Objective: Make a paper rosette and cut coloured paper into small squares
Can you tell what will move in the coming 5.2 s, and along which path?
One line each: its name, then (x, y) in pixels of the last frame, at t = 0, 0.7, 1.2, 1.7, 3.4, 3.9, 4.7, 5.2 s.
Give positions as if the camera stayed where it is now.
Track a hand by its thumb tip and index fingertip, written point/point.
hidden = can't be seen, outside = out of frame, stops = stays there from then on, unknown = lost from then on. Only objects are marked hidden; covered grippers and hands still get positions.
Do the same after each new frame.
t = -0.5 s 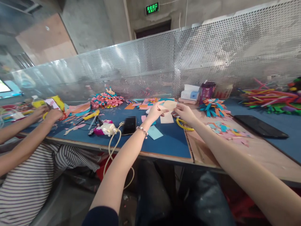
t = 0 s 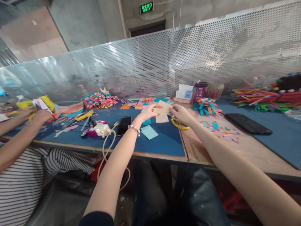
yellow and red scissors: (179, 123) (176, 121) (174, 112) (175, 104) (183, 113) stops
peach paper sheet: (163, 109) (154, 103) (150, 103) (148, 99) (155, 100) (158, 101) stops
left hand: (159, 114)/(163, 107) (150, 107)/(152, 100) (147, 106)/(147, 98) (144, 104)/(144, 95) (149, 103)/(150, 93) (152, 105)/(153, 94) stops
right hand: (171, 109)/(171, 110) (173, 118)/(178, 121) (173, 113)/(174, 112) (173, 108)/(178, 109) (179, 117)/(182, 117) (178, 120)/(179, 119) stops

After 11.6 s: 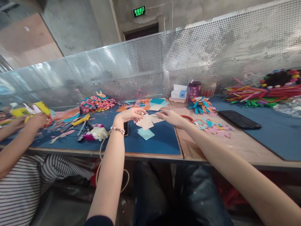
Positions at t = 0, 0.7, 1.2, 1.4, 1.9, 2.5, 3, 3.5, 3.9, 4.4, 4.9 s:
peach paper sheet: (145, 117) (142, 124) (141, 123) (141, 122) (150, 125) (151, 136) (149, 137) (150, 133) (158, 127) (158, 115) (160, 112)
light blue paper squares: (146, 134) (146, 134) (146, 134) (146, 134) (146, 134) (146, 134) (147, 135) (149, 137) (159, 130) (155, 121) (151, 114)
small peach paper piece: (146, 124) (148, 133) (148, 135) (150, 137) (150, 137) (150, 137) hidden hidden hidden hidden hidden
left hand: (144, 118)/(148, 114) (140, 124)/(136, 123) (140, 124)/(137, 122) (141, 121)/(139, 119) (148, 116)/(144, 121) (149, 119)/(145, 124) (148, 118)/(144, 122) (148, 113)/(151, 121) (157, 122)/(157, 124) (157, 113)/(155, 116) (156, 116)/(160, 114)

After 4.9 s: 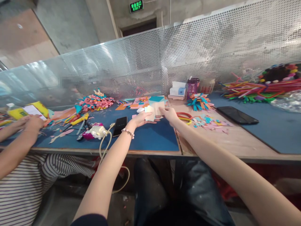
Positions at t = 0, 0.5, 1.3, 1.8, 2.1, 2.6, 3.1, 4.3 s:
right hand: (158, 107)/(161, 112) (155, 110)/(158, 114) (158, 109)/(160, 111) (159, 108)/(160, 108) (160, 108)/(161, 107) (161, 107)/(164, 103) (160, 108)/(162, 103) (159, 108)/(161, 108)

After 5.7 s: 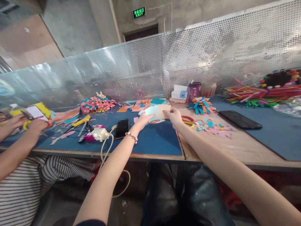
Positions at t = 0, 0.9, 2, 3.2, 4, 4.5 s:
peach paper sheet: (164, 112) (164, 112) (160, 114) (156, 115) stops
left hand: (158, 115)/(156, 108) (157, 116)/(156, 109) (158, 117)/(159, 112) (159, 121)/(164, 116) (159, 124)/(165, 120) (161, 120)/(165, 116)
right hand: (163, 111)/(165, 111) (164, 111)/(166, 110) (162, 113)/(163, 108) (152, 118)/(154, 110) (153, 117)/(152, 113) (156, 114)/(155, 107)

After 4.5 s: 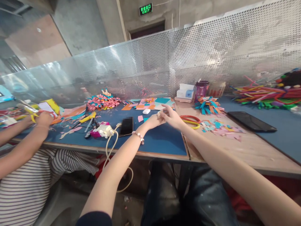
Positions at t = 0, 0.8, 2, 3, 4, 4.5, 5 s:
peach paper sheet: (159, 115) (153, 127) stops
left hand: (165, 119)/(170, 115) (154, 123)/(152, 122) (160, 114)/(160, 113) stops
right hand: (161, 113)/(160, 106) (162, 121)/(161, 115) (161, 114)/(159, 114) (161, 114)/(161, 113) (161, 114)/(161, 114) (160, 114)/(159, 113) (159, 115)/(158, 113)

